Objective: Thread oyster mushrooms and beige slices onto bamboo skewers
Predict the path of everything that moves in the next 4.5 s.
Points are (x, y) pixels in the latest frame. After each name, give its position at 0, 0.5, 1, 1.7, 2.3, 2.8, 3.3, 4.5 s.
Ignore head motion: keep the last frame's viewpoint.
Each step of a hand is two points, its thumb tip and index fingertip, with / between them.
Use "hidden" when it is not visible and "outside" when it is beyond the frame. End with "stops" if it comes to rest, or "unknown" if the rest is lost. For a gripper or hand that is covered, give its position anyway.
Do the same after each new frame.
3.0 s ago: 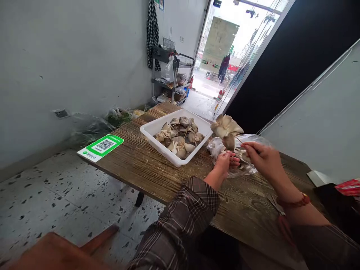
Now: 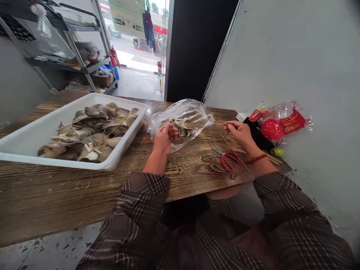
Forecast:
thin bamboo skewer: hidden hidden (237, 133) (199, 150) (200, 154) (199, 152) (198, 154) (195, 152)
pale oyster mushroom piece: hidden hidden hidden hidden (168, 131) (171, 130) (176, 132) (175, 134)
left hand: (170, 125)/(173, 126) (172, 126)/(176, 127) (172, 126)/(175, 128) (163, 126)/(164, 126) (168, 134)/(170, 128) (171, 131)/(171, 131) (175, 129)/(173, 127) (178, 128)/(174, 131)
right hand: (228, 126)/(224, 125) (231, 142)/(229, 143) (238, 130)/(236, 131) (189, 135)/(187, 137) (189, 136)/(184, 138) (188, 138)/(183, 140) (187, 140)/(180, 140) (186, 142)/(178, 137)

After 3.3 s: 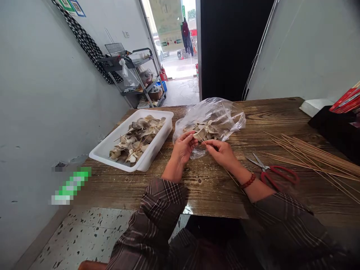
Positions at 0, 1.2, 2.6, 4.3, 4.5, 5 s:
thin bamboo skewer: (222, 164) (218, 161) (220, 160) (223, 148) (223, 147) (218, 150)
pale oyster mushroom piece: (196, 137) (194, 139) (205, 138) (211, 134) (210, 133) (206, 135)
left hand: (194, 134)/(194, 132) (197, 134)/(194, 136) (204, 138)/(204, 139) (198, 137)/(200, 137) unknown
right hand: (207, 146)/(201, 146) (207, 148)/(198, 142) (207, 146)/(205, 147) (213, 140)/(208, 138) (213, 139)/(208, 137) (208, 146)/(202, 144)

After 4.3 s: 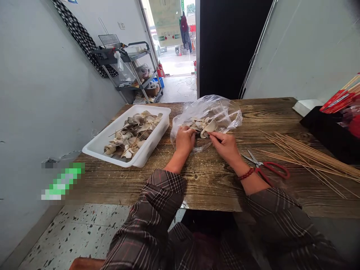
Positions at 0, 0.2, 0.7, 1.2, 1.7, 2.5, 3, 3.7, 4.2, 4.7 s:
thin bamboo skewer: (219, 145) (219, 144) (215, 146) (213, 147) (211, 147) (208, 147) (209, 147) (209, 146) (209, 145) (214, 137)
pale oyster mushroom piece: (208, 130) (207, 129) (203, 132) (202, 134) (201, 135) (201, 135) (202, 135) (202, 134) (201, 134) (204, 131)
gray-capped oyster mushroom piece: (190, 130) (188, 130) (184, 129) (185, 129) (182, 129) (183, 132) (185, 134) (192, 137) (195, 138) (199, 132)
right hand: (210, 136)/(205, 134) (210, 136)/(205, 134) (204, 142)/(198, 140) (204, 144)/(198, 142) (203, 145)/(197, 143) (204, 144)/(198, 142) (204, 144)/(198, 142) (204, 142)/(199, 142) (202, 143)/(198, 143) (210, 136)/(206, 135)

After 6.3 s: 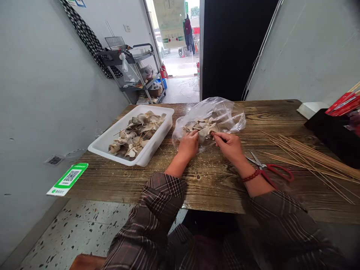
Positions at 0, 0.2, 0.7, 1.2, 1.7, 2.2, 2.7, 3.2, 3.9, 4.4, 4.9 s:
thin bamboo skewer: (217, 138) (216, 139) (217, 138) (215, 136) (211, 142) stops
pale oyster mushroom piece: (209, 130) (208, 130) (208, 131) (207, 132) (203, 138) (204, 138) stops
gray-capped oyster mushroom piece: (204, 132) (203, 133) (204, 133) (202, 132) (198, 141) (200, 141) (198, 142) (198, 143) (199, 141) (199, 140) hidden
left hand: (197, 141)/(201, 136) (197, 143)/(198, 141) (192, 144)/(198, 139) (197, 137)/(197, 133) (191, 130)/(188, 129) (192, 131)/(189, 127) (190, 130)/(186, 130) (190, 130)/(186, 130) (196, 131)/(190, 131) (196, 129)/(197, 129) (199, 132)/(196, 135)
right hand: (214, 136)/(210, 134) (213, 137)/(209, 135) (213, 136)/(210, 135) (214, 137)/(210, 134) (211, 143)/(206, 142) (211, 144)/(206, 143) (210, 145)/(204, 144) stops

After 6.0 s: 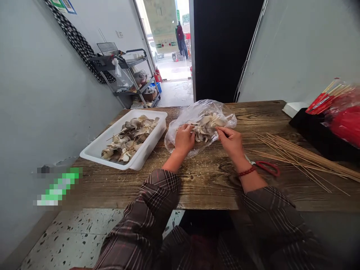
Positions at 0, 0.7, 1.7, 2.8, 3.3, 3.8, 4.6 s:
thin bamboo skewer: (218, 130) (217, 129) (205, 147) (203, 147) (204, 147) (201, 150) (213, 137)
pale oyster mushroom piece: (213, 125) (214, 123) (201, 142) (200, 142) (201, 141) (198, 144) (208, 132)
beige oyster mushroom piece: (205, 124) (208, 119) (192, 144) (192, 143) (192, 143) (192, 146) (201, 129)
gray-beige oyster mushroom piece: (195, 130) (195, 131) (190, 131) (191, 129) (192, 131) (193, 135) (200, 125)
left hand: (194, 133)/(196, 128) (194, 138)/(197, 137) (188, 136)/(187, 135) (188, 136)/(190, 136) (190, 135)/(192, 135) (191, 138)/(192, 140) (186, 133)/(188, 134)
right hand: (218, 130)/(214, 129) (217, 130)/(212, 128) (207, 149)/(203, 149) (206, 149)/(203, 149) (204, 149)/(202, 149) (203, 152)/(200, 152) (215, 141)/(213, 138)

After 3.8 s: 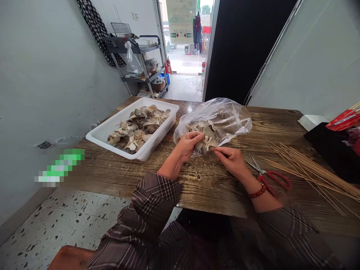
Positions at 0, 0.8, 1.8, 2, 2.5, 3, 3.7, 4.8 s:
thin bamboo skewer: (213, 149) (227, 138) (223, 141) (220, 142) (218, 146) (214, 149) (216, 147) (218, 147)
pale oyster mushroom piece: (210, 143) (222, 132) (219, 134) (216, 136) (212, 141) (209, 144) (211, 142) (213, 142)
beige oyster mushroom piece: (204, 144) (214, 128) (210, 131) (206, 134) (202, 140) (199, 145) (202, 142) (204, 142)
gray-beige oyster mushroom piece: (206, 133) (214, 123) (218, 122) (213, 124) (208, 128) (205, 132) (207, 130) (209, 131)
left hand: (206, 135)/(205, 138) (199, 130)/(200, 131) (197, 132)/(195, 135) (195, 128)/(190, 132) (193, 127)/(189, 129) (191, 128)/(186, 127) (195, 129)/(191, 130) (203, 136)/(201, 134)
right hand: (215, 152)/(210, 151) (229, 142)/(225, 139) (226, 143)/(221, 141) (223, 146)/(218, 144) (220, 150)/(215, 148) (218, 153)/(213, 151) (219, 151)/(214, 150) (219, 150)/(214, 149)

